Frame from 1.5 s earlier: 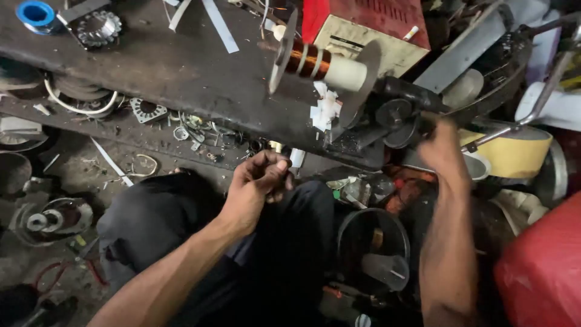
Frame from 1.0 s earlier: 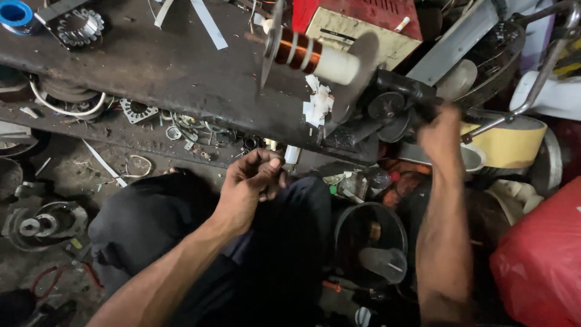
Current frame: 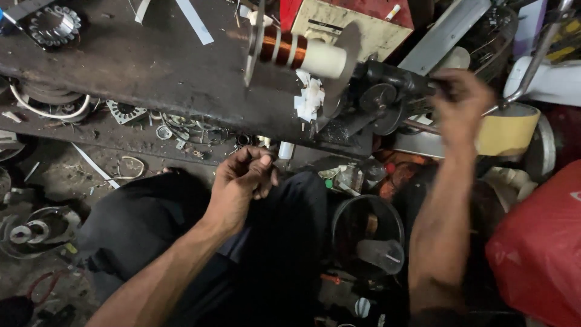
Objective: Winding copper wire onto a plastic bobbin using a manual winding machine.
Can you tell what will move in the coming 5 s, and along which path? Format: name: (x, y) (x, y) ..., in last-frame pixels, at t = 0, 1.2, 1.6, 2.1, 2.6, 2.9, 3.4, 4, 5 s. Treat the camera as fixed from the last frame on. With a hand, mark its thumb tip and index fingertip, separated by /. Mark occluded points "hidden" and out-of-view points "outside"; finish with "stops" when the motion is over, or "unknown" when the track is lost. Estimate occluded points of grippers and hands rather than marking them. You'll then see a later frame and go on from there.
winding machine crank handle: (441, 89) (405, 131) (414, 108) (410, 114) (406, 126) (436, 88) (429, 88) (403, 126) (402, 133)
right hand: (431, 91)/(436, 76) (393, 147)/(396, 142) (411, 122)/(404, 110) (397, 124)/(398, 103) (394, 143)/(388, 123) (429, 98)/(438, 76) (423, 98)/(423, 77) (390, 142)/(389, 121) (390, 149)/(401, 151)

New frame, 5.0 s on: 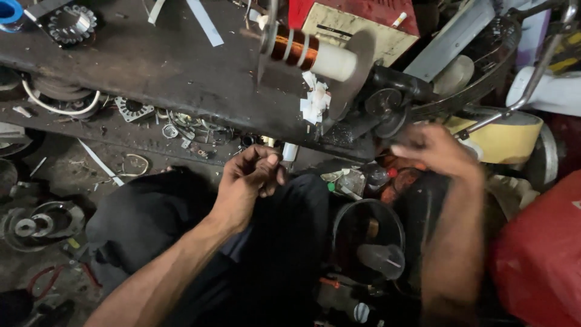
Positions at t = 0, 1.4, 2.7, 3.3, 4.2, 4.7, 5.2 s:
winding machine crank handle: (409, 139) (415, 127) (454, 112) (453, 125) (448, 120) (449, 112) (448, 106)
left hand: (273, 156)/(277, 159) (275, 158)/(281, 159) (277, 158)/(283, 158) (279, 160)/(285, 159) (282, 162)/(285, 160) (284, 164)/(288, 167) (284, 166)/(286, 169)
right hand: (396, 155)/(407, 156) (401, 143)/(398, 116) (456, 117)/(462, 97) (459, 140)/(463, 118) (456, 129)/(458, 111) (452, 118)/(459, 101) (450, 108)/(457, 90)

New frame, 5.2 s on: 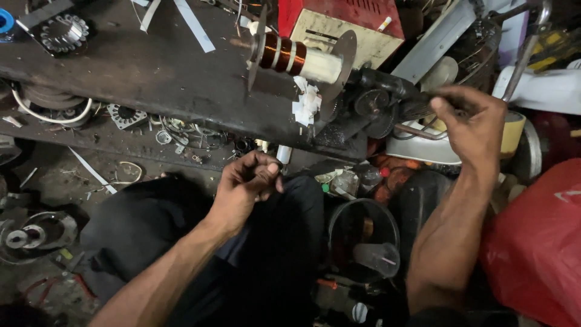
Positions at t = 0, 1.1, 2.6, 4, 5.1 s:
winding machine crank handle: (430, 105) hidden (421, 114) hidden hidden
thin copper wire strand: (277, 165) (280, 166) (298, 182) (296, 177) (301, 179)
left hand: (275, 168)/(277, 171) (277, 169)/(280, 173) (294, 189)/(296, 191) (295, 188)/(296, 191) (299, 197)/(301, 195)
right hand: (432, 107)/(438, 90) (296, 45)/(314, 39) (441, 96)/(451, 88) (221, 124)/(223, 115) (325, 99)/(327, 101)

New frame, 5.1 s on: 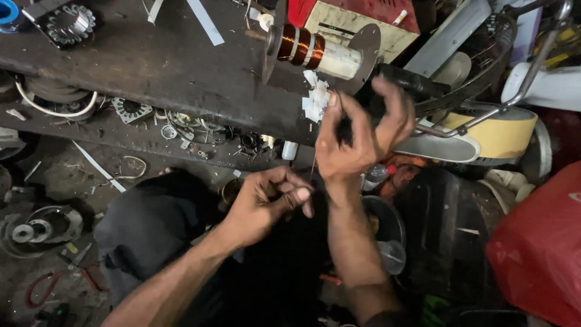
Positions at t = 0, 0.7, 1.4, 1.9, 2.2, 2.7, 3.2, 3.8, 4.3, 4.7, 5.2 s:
white plastic bobbin with copper coils and end discs: (320, 53) (320, 53) (320, 53) (307, 57) stops
winding machine crank handle: hidden hidden hidden (433, 91) (409, 128) (436, 94) (439, 92) (408, 141) (438, 135) (436, 133) (443, 91)
thin copper wire strand: (311, 175) (291, 164) (287, 162) stops
left hand: (309, 194)/(310, 192) (287, 169)/(288, 171) (284, 164)/(286, 167) (286, 159)/(287, 164) (282, 157)/(285, 161) (287, 157)/(289, 158) (289, 161)/(293, 162) (285, 162)/(287, 163) stops
right hand: (338, 92)/(339, 94) (368, 57)/(371, 57) (395, 48)/(400, 22) (423, 83)/(423, 78) (392, 127)/(391, 122) (422, 98)/(430, 79) (428, 108)/(427, 79) (400, 156)/(397, 151) (446, 153)/(436, 137) (444, 150)/(437, 131) (436, 100)/(444, 76)

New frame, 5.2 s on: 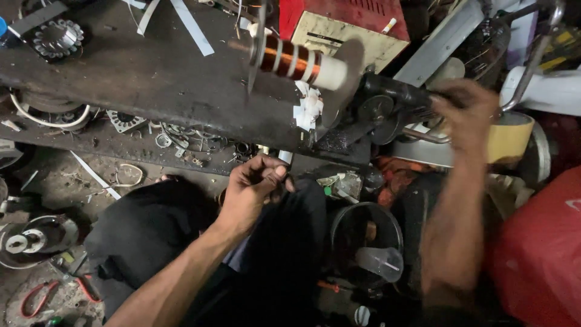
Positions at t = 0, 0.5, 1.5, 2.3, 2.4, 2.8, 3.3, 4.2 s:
winding machine crank handle: (440, 100) (411, 122) (443, 104) (431, 100) (403, 134) (402, 145) (438, 138) (432, 104)
right hand: (434, 109)/(442, 85) (413, 138)/(399, 114) (432, 104)/(445, 92) (422, 108)/(424, 86) (390, 149)/(414, 154) (392, 158)/(393, 158) (444, 149)/(438, 134) (419, 113)/(424, 90)

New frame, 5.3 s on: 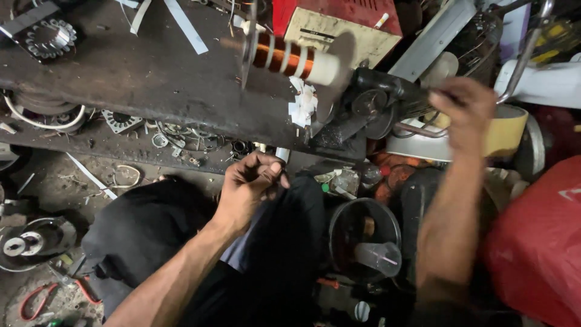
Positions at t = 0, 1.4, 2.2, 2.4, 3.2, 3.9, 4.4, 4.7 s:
winding machine crank handle: (439, 97) (414, 147) (430, 133) (412, 108) (397, 132) (408, 113) (406, 147) (398, 129)
right hand: (435, 103)/(445, 84) (417, 162)/(412, 147) (437, 147)/(431, 129) (408, 119)/(407, 103) (395, 146)/(401, 145) (398, 120)/(398, 106) (406, 159)/(397, 153) (389, 146)/(393, 136)

